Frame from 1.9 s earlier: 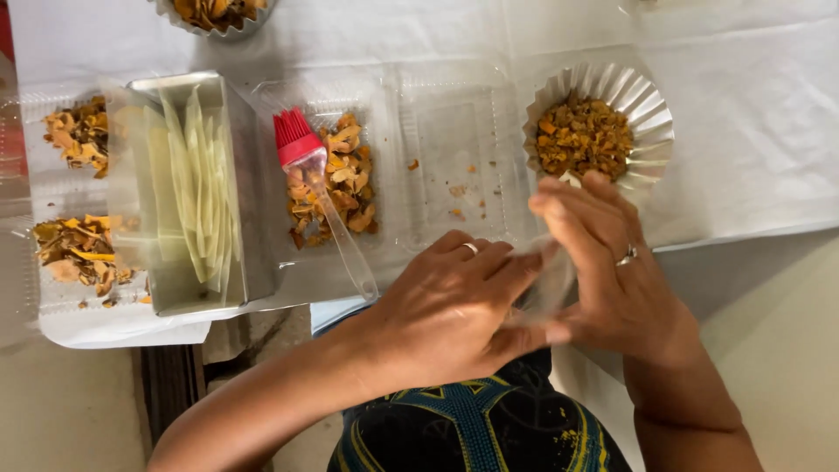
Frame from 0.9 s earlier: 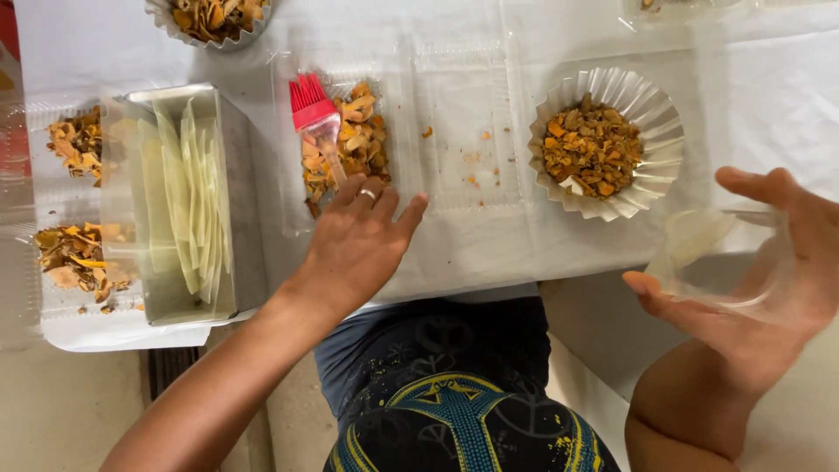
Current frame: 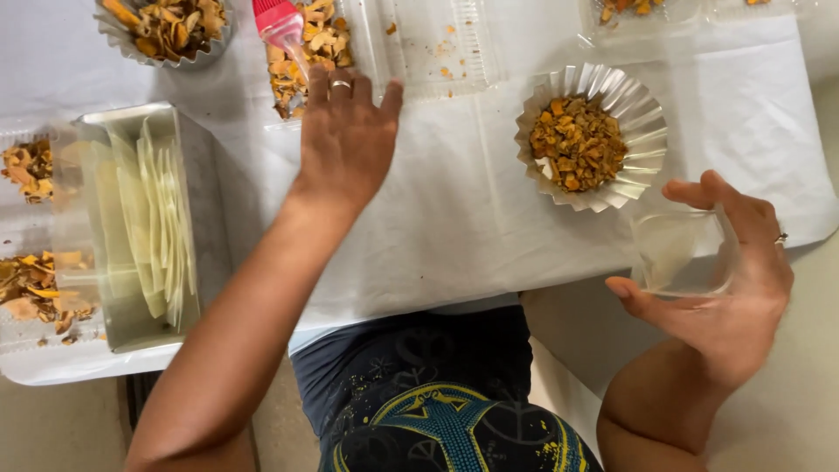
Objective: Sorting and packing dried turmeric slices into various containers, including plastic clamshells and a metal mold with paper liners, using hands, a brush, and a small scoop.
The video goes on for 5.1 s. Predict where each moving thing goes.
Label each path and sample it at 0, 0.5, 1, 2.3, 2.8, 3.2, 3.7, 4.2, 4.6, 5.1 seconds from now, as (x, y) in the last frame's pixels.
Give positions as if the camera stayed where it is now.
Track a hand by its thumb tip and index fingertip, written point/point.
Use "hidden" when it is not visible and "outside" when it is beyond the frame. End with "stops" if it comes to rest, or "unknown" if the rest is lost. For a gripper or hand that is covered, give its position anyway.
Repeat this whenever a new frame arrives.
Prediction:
clear plastic zip bag: (682, 249) (669, 214) (602, 173) (439, 199) (430, 210) (421, 215) (448, 205) (459, 199) (453, 201) (448, 198)
fluted metal mold: (591, 136) (563, 190) (534, 195) (347, 230) stops
open plastic clamshell with turmeric slices: (371, 46) (370, 71) stops
red silicone brush with clear handle: (291, 46) (299, 89) stops
batch of small dried turmeric pieces: (577, 143) (552, 194) (524, 204) (387, 225) (372, 236) (371, 227) (335, 240) (415, 229) (379, 202) (359, 232)
left hand: (377, 119)/(389, 81) (485, 206)/(486, 210) (500, 207)/(498, 209) (357, 231)/(374, 218) (386, 249)/(401, 236) (376, 245)/(405, 202) (331, 235)/(359, 206) (407, 226)/(428, 184) (406, 220)/(423, 215) (372, 240)/(380, 213)
right hand: (607, 274)/(715, 181) (603, 254)/(714, 129) (549, 227)/(608, 98) (431, 257)/(418, 147) (428, 267)/(399, 158) (417, 263)/(392, 151) (432, 270)/(439, 144) (435, 251)/(442, 140) (436, 258)/(437, 142) (438, 252)/(433, 141)

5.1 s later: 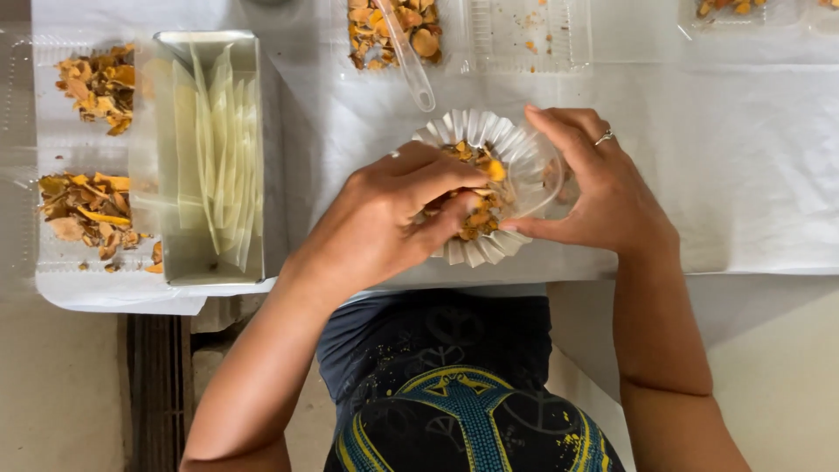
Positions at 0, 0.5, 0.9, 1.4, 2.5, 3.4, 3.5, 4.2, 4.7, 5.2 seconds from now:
clear plastic zip bag: (534, 174) (532, 175) (530, 178) (534, 178) (568, 174) (545, 177) (548, 180) (548, 177) (617, 179) (547, 181)
batch of small dried turmeric pieces: (477, 190) (484, 175) (509, 178) (528, 178) (573, 176) (550, 182) (551, 183) (537, 179) (596, 188) (547, 182)
left hand: (469, 204)/(489, 175) (511, 164)/(502, 142) (481, 187)/(513, 149) (492, 172)/(489, 177) (484, 193)/(499, 169) (464, 193)/(494, 182) (485, 192)/(513, 184) (434, 206)/(458, 167) (447, 197)/(477, 189) (455, 189)/(475, 166)
right hand: (509, 229)/(531, 113) (502, 232)/(525, 109) (498, 234)/(519, 111) (501, 234)/(538, 111) (522, 216)/(569, 112) (512, 227)/(537, 115) (512, 226)/(528, 117) (514, 231)/(545, 112) (562, 248)/(634, 108) (516, 237)/(547, 112)

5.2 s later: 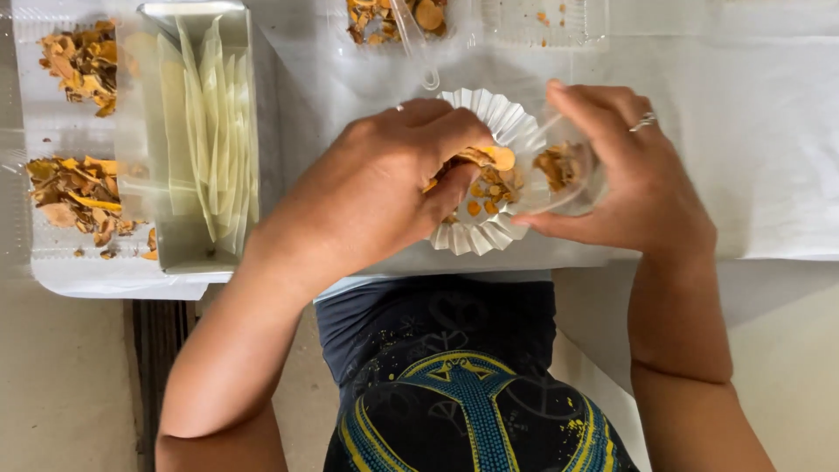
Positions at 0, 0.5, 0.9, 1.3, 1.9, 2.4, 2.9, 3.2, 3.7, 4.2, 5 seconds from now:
clear plastic zip bag: (556, 165) (535, 171) (553, 156) (554, 178) (589, 149) (593, 147) (586, 149) (560, 156) (552, 155) (547, 158) (639, 147)
fluted metal mold: (473, 172) (473, 172) (473, 172) (473, 172) (468, 170) (453, 170) stops
batch of small dried turmeric pieces: (556, 167) (532, 166) (547, 152) (555, 185) (588, 155) (592, 153) (586, 153) (564, 160) (554, 160) (540, 155) (600, 161)
left hand: (457, 175)/(479, 151) (502, 153)/(501, 128) (516, 187)/(525, 137) (547, 246)/(560, 146) (509, 217)/(502, 148) (482, 174)/(492, 164) (446, 180)/(468, 169) (453, 187)/(468, 182) (456, 166)/(482, 152) (495, 172)/(554, 113) (421, 187)/(457, 158)
right hand: (521, 225)/(557, 91) (494, 221)/(515, 99) (506, 214)/(556, 86) (499, 209)/(552, 114) (533, 187)/(611, 77) (536, 184)/(614, 75) (530, 190)/(603, 79) (515, 198)/(563, 86) (511, 203)/(549, 76) (514, 196)/(552, 77) (574, 198)/(678, 75)

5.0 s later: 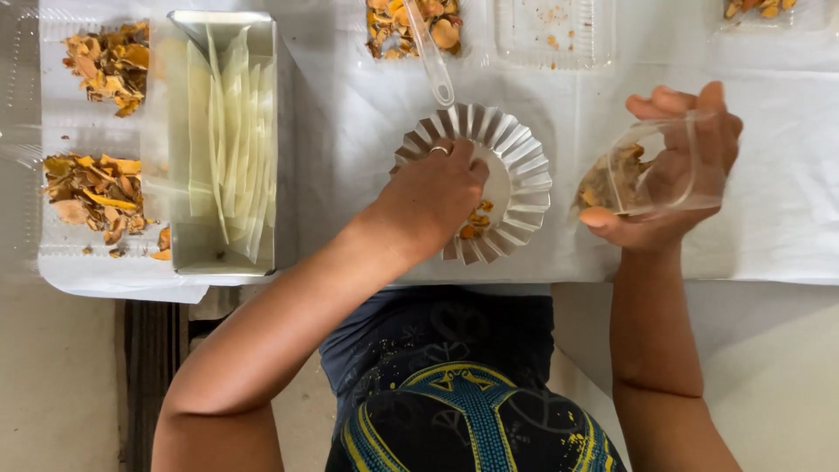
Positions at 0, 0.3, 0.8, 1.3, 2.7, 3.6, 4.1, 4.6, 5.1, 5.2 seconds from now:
clear plastic zip bag: (649, 168) (636, 167) (621, 166) (582, 161) (541, 174) (545, 172) (543, 173) (540, 177) (555, 188) (556, 187)
batch of small dried turmeric pieces: (611, 180) (603, 177) (599, 172) (574, 166) (541, 175) (546, 174) (544, 175) (539, 178) (553, 178) (553, 179)
left hand: (431, 197)/(466, 171) (486, 207)/(473, 168) (475, 202)/(505, 180) (484, 177)/(502, 175) (419, 211)/(456, 188) (428, 223)/(481, 178) (454, 211)/(484, 175) (451, 203)/(466, 203) (504, 193)/(556, 119) (495, 197)/(552, 119)
right hand: (584, 214)/(687, 102) (572, 222)/(686, 97) (553, 222)/(665, 102) (518, 214)/(607, 87) (495, 223)/(553, 103) (499, 222)/(554, 102) (498, 222)/(554, 103) (496, 226)/(543, 111) (493, 213)/(545, 111) (499, 225)/(544, 109)

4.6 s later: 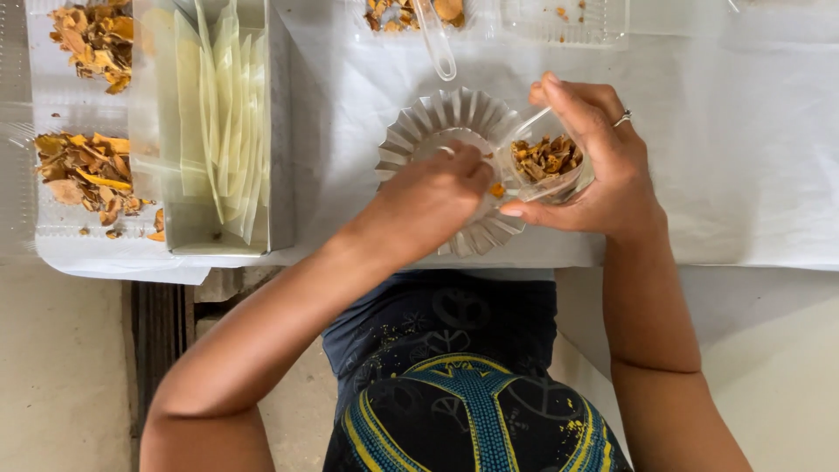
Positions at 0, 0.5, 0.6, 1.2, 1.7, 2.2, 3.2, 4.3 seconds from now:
clear plastic zip bag: (548, 157) (564, 169) (564, 168) (570, 143) (578, 145) (576, 142) (584, 162) (576, 149)
batch of small dried turmeric pieces: (547, 159) (561, 158) (561, 159) (565, 146) (572, 147) (569, 146) (584, 153) (569, 153)
left hand: (454, 185)/(470, 186) (510, 174)/(566, 94) (500, 178)/(562, 94) (464, 177)/(466, 161) (511, 177)/(500, 167) (484, 204)/(493, 196) (531, 139)/(600, 127) (499, 183)/(499, 188)
right hand: (501, 209)/(552, 86) (498, 195)/(555, 86) (503, 208)/(553, 84) (523, 201)/(589, 64) (534, 203)/(603, 66) (532, 203)/(599, 64) (524, 191)/(569, 102) (532, 211)/(598, 73)

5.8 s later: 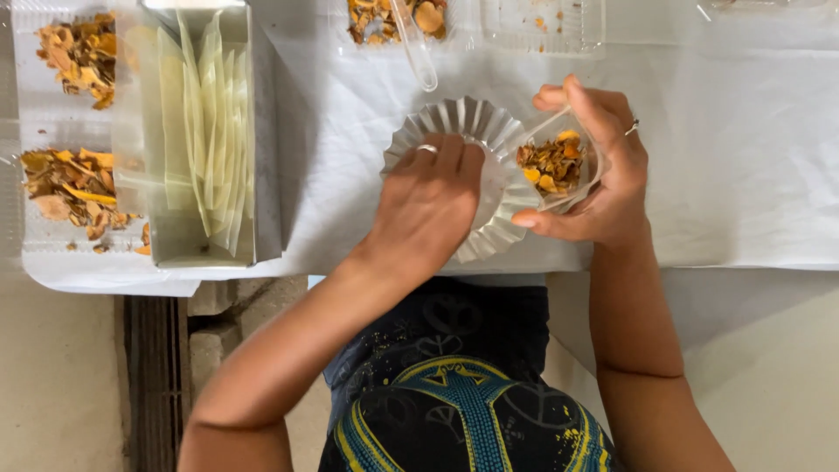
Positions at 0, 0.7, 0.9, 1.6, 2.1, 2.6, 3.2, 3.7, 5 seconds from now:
clear plastic zip bag: (557, 160) (553, 197) (576, 177) (604, 103) (605, 114) (574, 145) (581, 154) (587, 206) (585, 339)
batch of small dried turmeric pieces: (552, 164) (544, 183) (576, 177) (593, 120) (593, 129) (568, 153) (590, 166) (597, 224) (582, 352)
left hand: (459, 169)/(466, 173) (598, 283)/(570, 185) (565, 230)/(559, 180) (553, 160)/(554, 154) (547, 183)/(549, 157) (515, 197)/(527, 147) (523, 216)/(541, 197) (549, 258)/(586, 191) (500, 310)/(513, 335)
right hand: (513, 221)/(575, 87) (543, 189)/(597, 133) (517, 236)/(662, 104) (642, 144)/(638, 154) (629, 148)/(645, 128) (628, 157)/(634, 176) (652, 186)/(636, 177) (643, 172)/(597, 161) (644, 344)/(639, 307)

